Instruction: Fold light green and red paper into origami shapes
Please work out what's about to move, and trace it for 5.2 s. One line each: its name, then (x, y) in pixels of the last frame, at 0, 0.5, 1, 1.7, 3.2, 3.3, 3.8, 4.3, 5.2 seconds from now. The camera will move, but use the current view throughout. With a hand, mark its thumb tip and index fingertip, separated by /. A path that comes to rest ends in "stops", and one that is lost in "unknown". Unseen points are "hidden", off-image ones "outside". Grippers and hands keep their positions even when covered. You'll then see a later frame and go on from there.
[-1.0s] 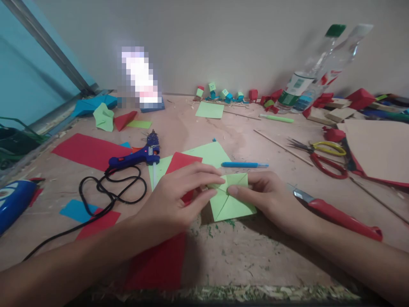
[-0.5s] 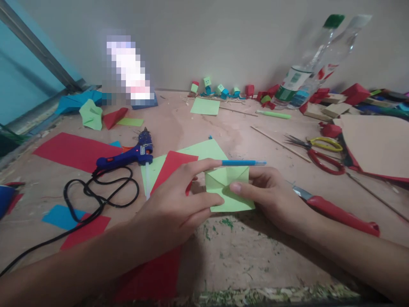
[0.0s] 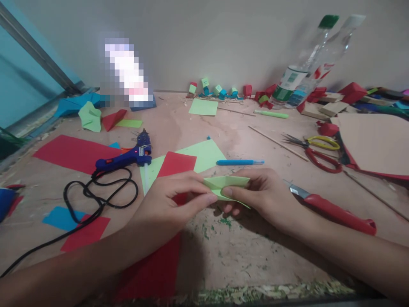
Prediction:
folded light green origami paper: (226, 188) (214, 168) (218, 168) (223, 183) (229, 189) (229, 188) (215, 158) (220, 163) (218, 164)
left hand: (214, 194)/(218, 203) (199, 175)/(200, 182) (202, 174)/(201, 182) (215, 197)/(210, 167) (215, 194)/(214, 184) (212, 191)/(213, 190) (193, 171)/(199, 169) (198, 178)/(203, 178) (201, 178)/(204, 173)
right hand: (219, 192)/(219, 195) (240, 168)/(244, 162) (227, 180)/(233, 188) (218, 197)/(213, 191) (224, 187)/(227, 201) (224, 187)/(226, 199) (241, 168)/(243, 157) (231, 180)/(227, 174) (229, 182)/(227, 180)

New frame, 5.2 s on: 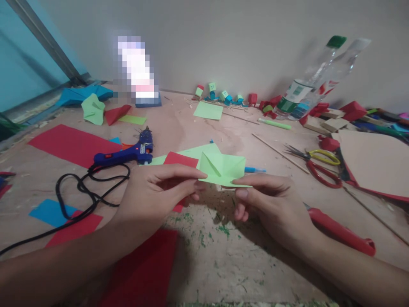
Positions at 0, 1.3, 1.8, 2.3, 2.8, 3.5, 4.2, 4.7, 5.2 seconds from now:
folded light green origami paper: (222, 170) (225, 203) stops
left hand: (203, 182)/(206, 178) (218, 203)/(219, 184) (222, 205)/(223, 200) (225, 207)/(223, 212) (222, 205)/(221, 211) (221, 206)/(221, 212) (220, 206)/(223, 208) (221, 206)/(227, 202) (223, 213)/(227, 203)
right hand: (232, 190)/(230, 187) (219, 209)/(214, 204) (221, 205)/(216, 216) (220, 208)/(208, 214) (220, 207)/(209, 210) (222, 206)/(214, 211) (216, 214)/(213, 209) (214, 220)/(217, 204) (212, 221)/(216, 205)

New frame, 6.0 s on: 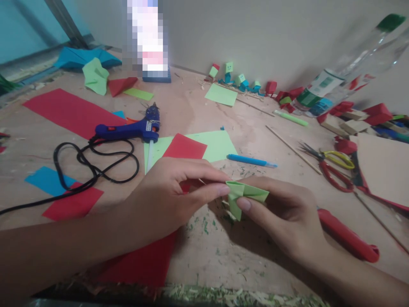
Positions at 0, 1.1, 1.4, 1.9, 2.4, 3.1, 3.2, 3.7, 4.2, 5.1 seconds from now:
folded light green origami paper: (243, 195) (239, 197) (239, 211) (239, 207) (243, 198) (247, 193) (247, 192) (250, 182) (235, 192) (238, 188)
left hand: (229, 188)/(236, 194) (230, 187)/(231, 198) (235, 195)/(234, 207) (235, 195)/(230, 210) (235, 197)/(229, 212) (237, 205)/(226, 216) (235, 205)/(225, 216) (232, 197)/(220, 184) (227, 186)/(223, 171) (221, 164)/(228, 166)
right hand: (234, 199)/(229, 193) (233, 195)/(225, 199) (233, 193)/(235, 202) (238, 185)/(236, 194) (244, 179)/(241, 181) (253, 175)/(250, 175) (255, 172)/(254, 177) (243, 184)/(238, 191) (231, 197)/(229, 205) (235, 189)/(229, 186)

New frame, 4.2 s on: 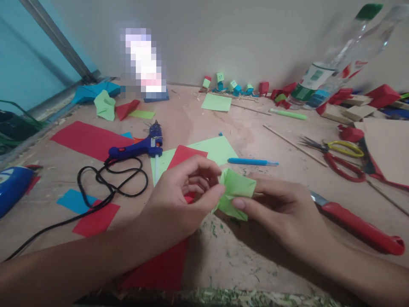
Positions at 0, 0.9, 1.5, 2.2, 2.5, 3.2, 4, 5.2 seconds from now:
folded light green origami paper: (235, 194) (237, 190) (227, 220) (239, 213) (244, 198) (241, 187) (232, 196) (237, 181)
left hand: (227, 189)/(221, 175) (218, 170)/(224, 170) (228, 198)/(229, 211) (230, 198)/(225, 214) (230, 200)/(225, 213) (228, 189)/(226, 200) (213, 189)/(225, 162) (222, 175)/(217, 173)
right hand: (231, 199)/(230, 207) (235, 191)/(229, 189) (230, 199)/(229, 203) (241, 185)/(245, 192) (249, 171)/(252, 177) (253, 173)/(246, 171) (242, 185)/(249, 199) (237, 189)/(233, 184)

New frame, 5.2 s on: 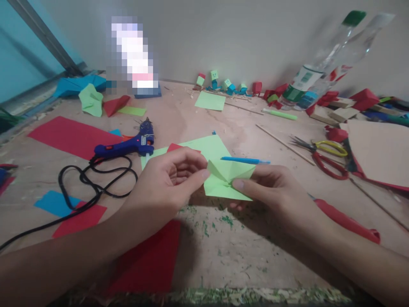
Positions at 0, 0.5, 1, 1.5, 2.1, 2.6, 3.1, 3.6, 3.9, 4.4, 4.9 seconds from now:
folded light green origami paper: (229, 179) (227, 180) (229, 182) (220, 187) (228, 196) (229, 197) (227, 200) (229, 200) (227, 195) (218, 199) (220, 201)
left hand: (214, 173)/(209, 171) (215, 178)/(211, 174) (208, 169)/(207, 175) (211, 171)/(205, 163) (218, 174)/(219, 166) (217, 187)/(224, 179) (215, 185)/(220, 185) (216, 187)/(219, 187) (215, 176)/(216, 182) (216, 186)/(220, 175) (224, 193)/(221, 200)
right hand: (229, 187)/(225, 183) (229, 189)/(222, 182) (233, 179)/(224, 175) (238, 183)/(224, 176) (226, 185)/(220, 178) (227, 183)/(222, 179) (222, 197)/(220, 198) (218, 199)/(214, 193) (226, 188)/(219, 179) (221, 206)/(216, 183) (220, 201)/(219, 196)

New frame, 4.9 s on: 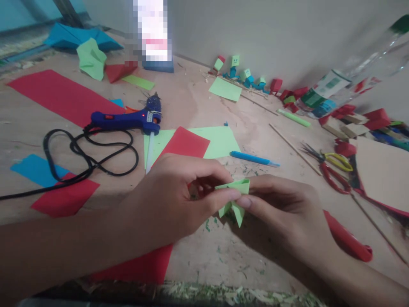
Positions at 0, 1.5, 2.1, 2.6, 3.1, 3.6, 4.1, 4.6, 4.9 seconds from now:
folded light green origami paper: (233, 199) (237, 208) (240, 212) (241, 209) (237, 203) (241, 206) (241, 206) (242, 203) (243, 202)
left hand: (241, 191)/(234, 198) (239, 186)/(237, 195) (238, 190)/(243, 200) (237, 194)/(245, 207) (239, 206)/(242, 208) (234, 199)/(238, 209) (236, 200)/(239, 209) (243, 212)/(246, 204) (243, 210)/(247, 205)
right hand: (233, 199)/(233, 193) (249, 205)/(246, 194) (249, 204)/(244, 198) (245, 205)/(245, 198) (242, 204)/(247, 193) (246, 204)/(248, 200) (246, 201)/(244, 199) (248, 201)/(251, 195) (248, 201)/(250, 196)

